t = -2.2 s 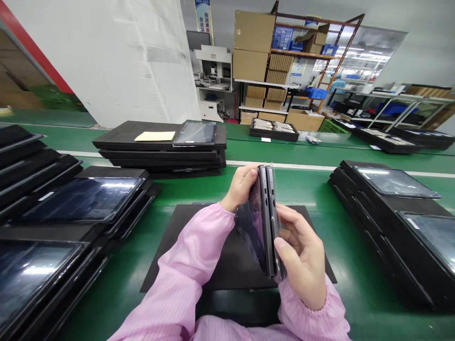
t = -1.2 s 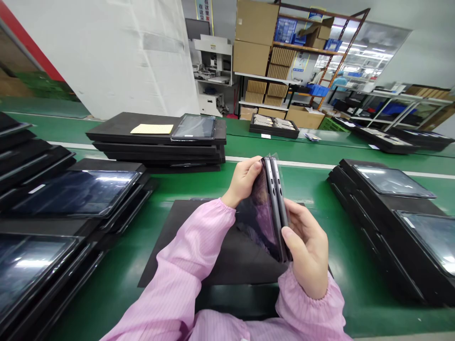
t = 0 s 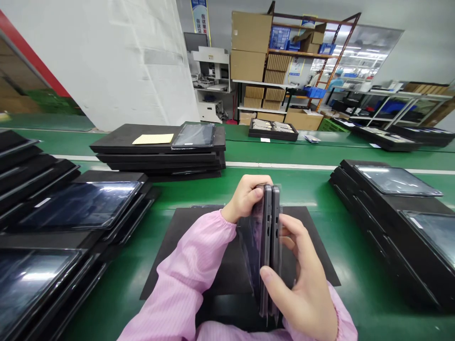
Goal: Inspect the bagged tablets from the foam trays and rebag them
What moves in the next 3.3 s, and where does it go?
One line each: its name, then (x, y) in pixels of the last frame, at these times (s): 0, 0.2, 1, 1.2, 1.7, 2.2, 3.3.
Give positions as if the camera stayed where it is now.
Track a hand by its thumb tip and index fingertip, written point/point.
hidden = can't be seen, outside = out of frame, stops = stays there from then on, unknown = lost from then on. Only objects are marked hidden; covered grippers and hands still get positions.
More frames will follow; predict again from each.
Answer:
pair of bagged tablets: (266, 248) (268, 253) (268, 259) (269, 259) (268, 253) (248, 211) (246, 203)
left hand: (264, 191)/(264, 200) (268, 196)/(266, 203) (270, 198)/(267, 205) (271, 201)/(268, 206) (237, 181)/(249, 184) (226, 148)/(237, 156) (232, 152)/(244, 157)
right hand: (267, 258)/(273, 218) (268, 259)/(274, 222) (274, 258)/(274, 226) (272, 259)/(274, 226) (269, 259)/(274, 231) (256, 259)/(250, 218) (261, 231)/(242, 213)

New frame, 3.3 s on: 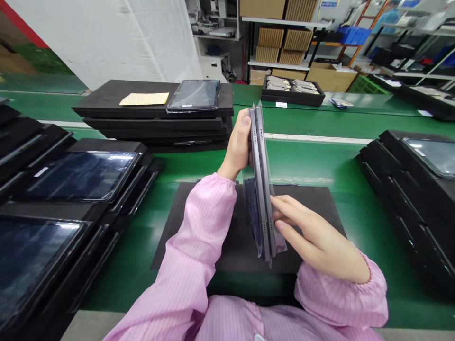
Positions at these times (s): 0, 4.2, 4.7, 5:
pair of bagged tablets: (260, 185) hidden hidden (324, 232)
single bagged gray tablet: hidden (187, 202) (190, 197) (202, 186)
left hand: (243, 112)/(260, 121) (197, 243)/(194, 230) (153, 202)/(154, 204) (156, 190)/(157, 190)

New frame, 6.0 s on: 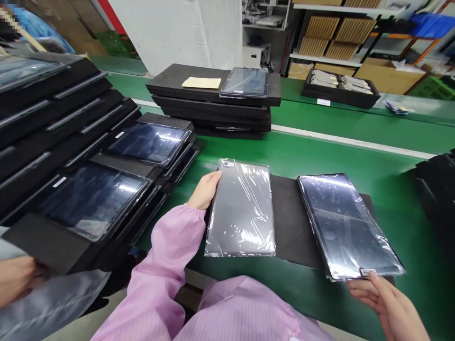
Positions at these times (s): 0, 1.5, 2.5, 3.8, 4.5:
single bagged gray tablet: (242, 208) (237, 204) (240, 199) (235, 197) (237, 200)
left hand: (228, 169)/(227, 178) (223, 240)/(237, 230) (232, 238)/(242, 229) (236, 248)/(247, 248) (187, 263)/(194, 258)
right hand: (363, 269)/(354, 285) (244, 211)/(237, 214) (265, 213)/(260, 201) unknown

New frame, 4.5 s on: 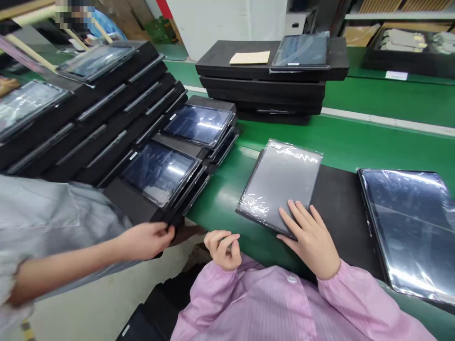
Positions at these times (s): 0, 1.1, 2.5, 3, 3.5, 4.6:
single bagged gray tablet: (282, 187) (283, 194) (387, 166) (388, 169) (391, 170) (311, 192)
left hand: (232, 238)/(237, 235) (238, 225)/(237, 206) (418, 142)/outside (420, 90)/outside (423, 87)/outside (267, 181)/(293, 172)
right hand: (279, 228)/(277, 212) (290, 227)/(292, 209) (363, 202)/(366, 173) (360, 199)/(361, 174) (358, 200)/(359, 176) (348, 235)/(361, 220)

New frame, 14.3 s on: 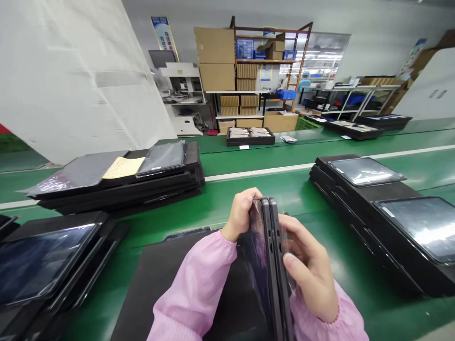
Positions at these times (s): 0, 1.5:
pair of bagged tablets: (270, 265) (273, 243)
left hand: (255, 191)/(257, 209) (255, 183)/(254, 199)
right hand: (284, 250)/(270, 222) (285, 242)/(277, 208)

